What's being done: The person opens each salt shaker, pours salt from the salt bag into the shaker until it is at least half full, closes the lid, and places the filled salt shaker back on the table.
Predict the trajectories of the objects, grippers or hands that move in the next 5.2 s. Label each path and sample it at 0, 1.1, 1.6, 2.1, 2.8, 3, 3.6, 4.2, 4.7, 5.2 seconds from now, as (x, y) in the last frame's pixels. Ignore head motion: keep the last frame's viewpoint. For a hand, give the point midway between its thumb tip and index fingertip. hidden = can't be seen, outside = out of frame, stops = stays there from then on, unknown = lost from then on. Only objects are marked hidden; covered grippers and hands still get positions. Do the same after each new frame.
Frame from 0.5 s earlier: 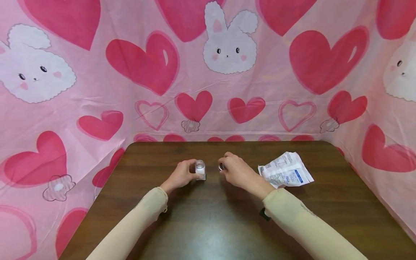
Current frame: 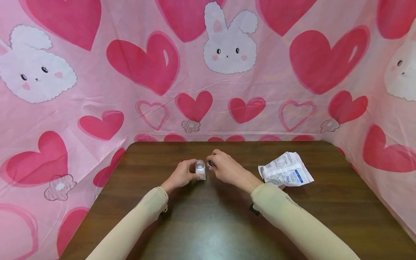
round metal salt shaker lid: (211, 164) (199, 162) stops
right hand: (208, 167) (195, 167) (196, 166) (196, 167) (197, 167) (196, 168) (194, 166) (196, 169) (195, 167) (198, 170)

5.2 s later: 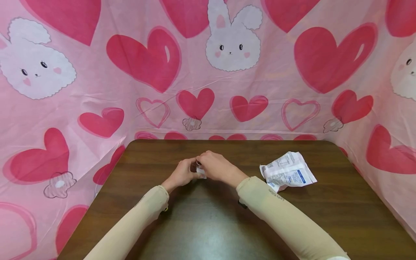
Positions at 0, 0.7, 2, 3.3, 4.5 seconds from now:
right hand: (199, 169) (197, 168) (198, 170) (196, 167) (222, 157)

